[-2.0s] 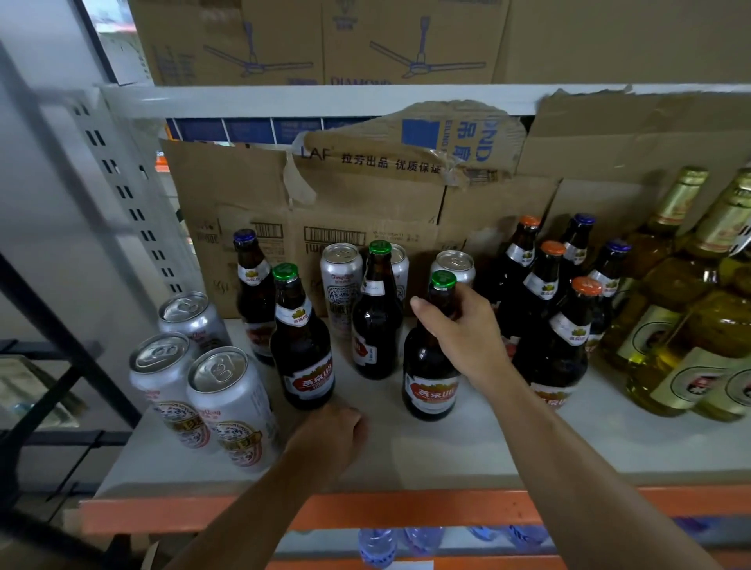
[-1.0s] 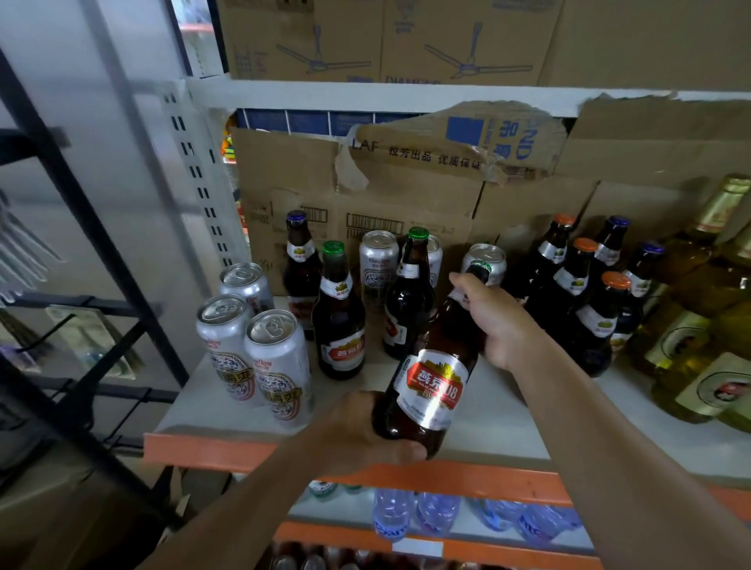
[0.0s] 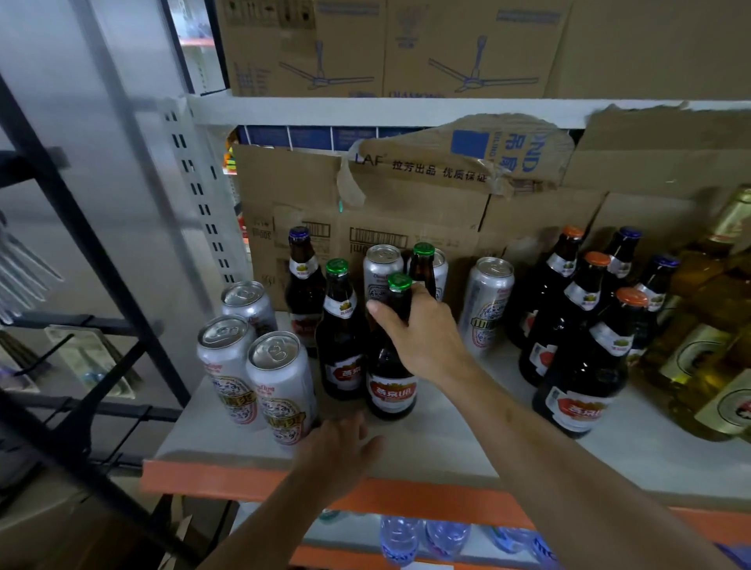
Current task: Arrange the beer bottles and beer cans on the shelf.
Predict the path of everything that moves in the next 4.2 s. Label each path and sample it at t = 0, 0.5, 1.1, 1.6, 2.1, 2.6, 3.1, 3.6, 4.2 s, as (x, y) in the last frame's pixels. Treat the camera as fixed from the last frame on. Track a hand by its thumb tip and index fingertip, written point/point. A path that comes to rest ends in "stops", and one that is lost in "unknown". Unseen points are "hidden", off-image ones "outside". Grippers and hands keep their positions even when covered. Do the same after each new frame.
tall silver beer can: (485, 306) (485, 306) (487, 305) (486, 320) (485, 357) (461, 380) (409, 413) (353, 410) (347, 400)
left hand: (384, 431)/(363, 431) (401, 431)/(388, 441) (398, 428)/(379, 439) (393, 424)/(378, 434) (486, 450)/(456, 384) (464, 459)/(461, 436) (409, 503)/(395, 463) (337, 479)/(325, 478) (371, 473)/(342, 505)
right hand: (371, 297)/(395, 295) (467, 318)/(465, 327) (464, 275)/(494, 265) (461, 305)/(500, 282) (478, 261)/(491, 281) (468, 275)/(460, 299) (423, 319)/(424, 366) (322, 384)/(359, 358) (350, 371)/(384, 343)

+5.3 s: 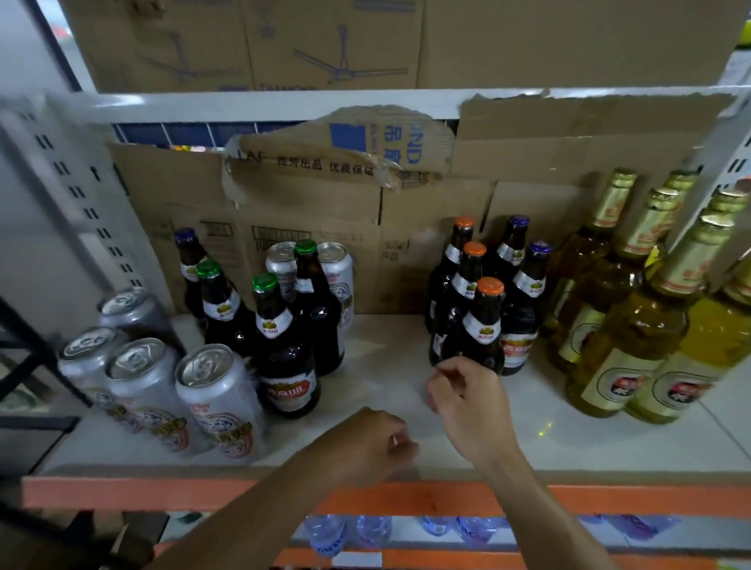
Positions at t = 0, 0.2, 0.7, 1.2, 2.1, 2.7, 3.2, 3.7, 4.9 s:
green-capped brown beer bottle: (283, 356) (283, 356) (283, 356) (279, 362) (351, 330) (345, 348) (345, 349) (351, 341) (369, 328)
left hand: (417, 439)/(404, 447) (384, 430)/(373, 439) (337, 441)/(324, 451) (330, 442)/(321, 450) (352, 422)/(334, 389) (353, 433)/(337, 418) (348, 434)/(348, 398) (365, 434)/(340, 403) (295, 319)/(272, 342)
right hand: (436, 380)/(426, 384) (391, 373)/(381, 378) (324, 266)/(324, 261) (245, 297)/(256, 292) (364, 207)/(368, 226) (345, 226)/(346, 248) (347, 228)/(349, 249) (353, 237)/(354, 248) (359, 254)/(393, 271)

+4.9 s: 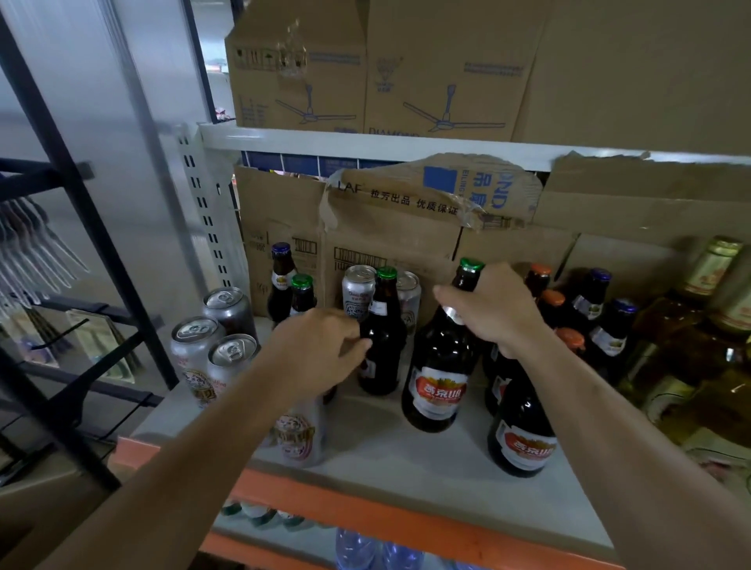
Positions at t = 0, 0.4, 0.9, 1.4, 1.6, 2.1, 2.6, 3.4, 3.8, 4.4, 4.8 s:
green-capped brown beer bottle: (442, 358) (451, 340) (458, 330) (462, 319) (463, 325) (466, 323) (467, 324) (475, 311) stops
green-capped brown beer bottle: (381, 341) (381, 341) (381, 341) (381, 341) (381, 341) (381, 341) (381, 341) (381, 341) (379, 330) (376, 334) (421, 333)
left hand: (373, 338)/(348, 355) (360, 347)/(326, 370) (362, 348)/(335, 371) (363, 350)/(333, 370) (362, 348)/(328, 368) (362, 349)/(333, 367) (355, 352)/(329, 368) (352, 351)/(330, 370) (355, 351)/(336, 367) stops
right hand: (438, 287)/(472, 308) (439, 283)/(468, 295) (445, 274)/(460, 278) (451, 269)/(472, 276) (453, 277)/(476, 282) (458, 277)/(485, 279) (466, 284)/(480, 288) (439, 305)/(434, 300) (371, 296)/(381, 287) (371, 287)/(386, 281) (429, 256)/(427, 268)

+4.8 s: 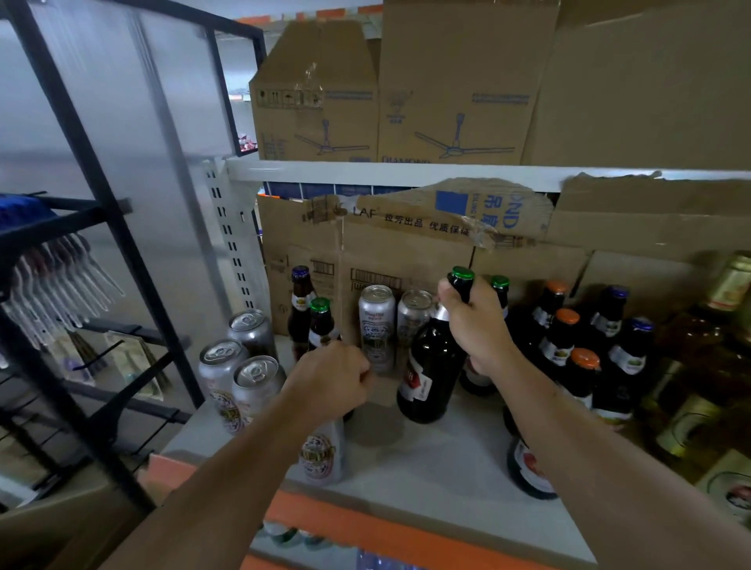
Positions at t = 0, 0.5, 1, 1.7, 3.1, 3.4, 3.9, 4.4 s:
green-capped brown beer bottle: (433, 356) (471, 327) (497, 343) (505, 338) (480, 369) (474, 373) (480, 375) (485, 376)
left hand: (373, 368)/(350, 384) (448, 452)/(445, 357) (506, 464)/(457, 379) (525, 457)/(506, 400) (378, 384)/(349, 393) (367, 378)/(345, 393) stops
right hand: (441, 278)/(439, 289) (525, 199)/(506, 219) (497, 214)/(503, 231) (506, 218)/(497, 236) (458, 302)/(493, 310) (458, 311)/(487, 319) (466, 316)/(488, 319) (472, 315)/(481, 321)

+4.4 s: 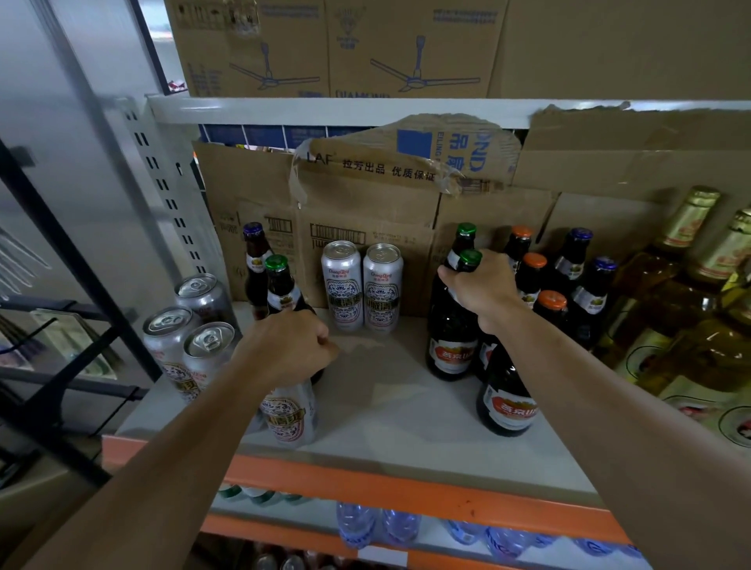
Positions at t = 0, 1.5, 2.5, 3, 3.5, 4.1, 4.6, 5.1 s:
green-capped brown beer bottle: (284, 299) (284, 299) (284, 299) (278, 312) (281, 314) (357, 306) (402, 273) (420, 262)
left hand: (328, 339)/(309, 354) (332, 336)/(312, 349) (258, 339)/(258, 342) (248, 339)/(257, 355) (244, 341)/(254, 360) (267, 327)/(269, 332) (411, 380)/(409, 301) (427, 348)/(436, 314)
right hand: (440, 265)/(450, 271) (466, 284)/(479, 262) (364, 317)/(356, 316) (254, 289)/(268, 283) (268, 282)/(274, 293) (358, 222)/(368, 256) (413, 150)/(446, 168) (407, 127)/(412, 154)

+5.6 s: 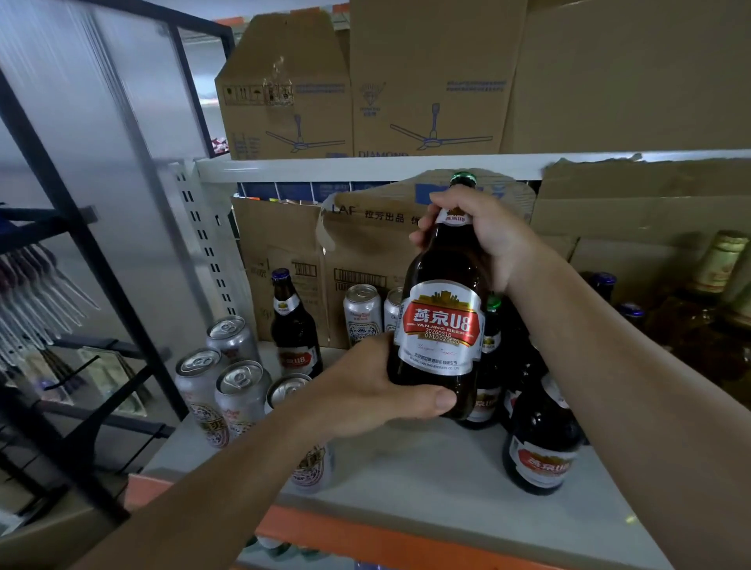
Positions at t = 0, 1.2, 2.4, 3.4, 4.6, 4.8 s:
green-capped brown beer bottle: (442, 315) (464, 382) (474, 416) stops
left hand: (457, 399)/(466, 357) (468, 471)/(463, 418) (473, 479)/(454, 441) (498, 492)/(463, 434) (482, 501)/(465, 455) (459, 497)/(454, 462)
right hand: (425, 199)/(428, 213) (448, 299)/(492, 324) (559, 337)/(554, 329) (528, 480)/(553, 416) (529, 481)/(558, 420) (530, 480)/(561, 427)

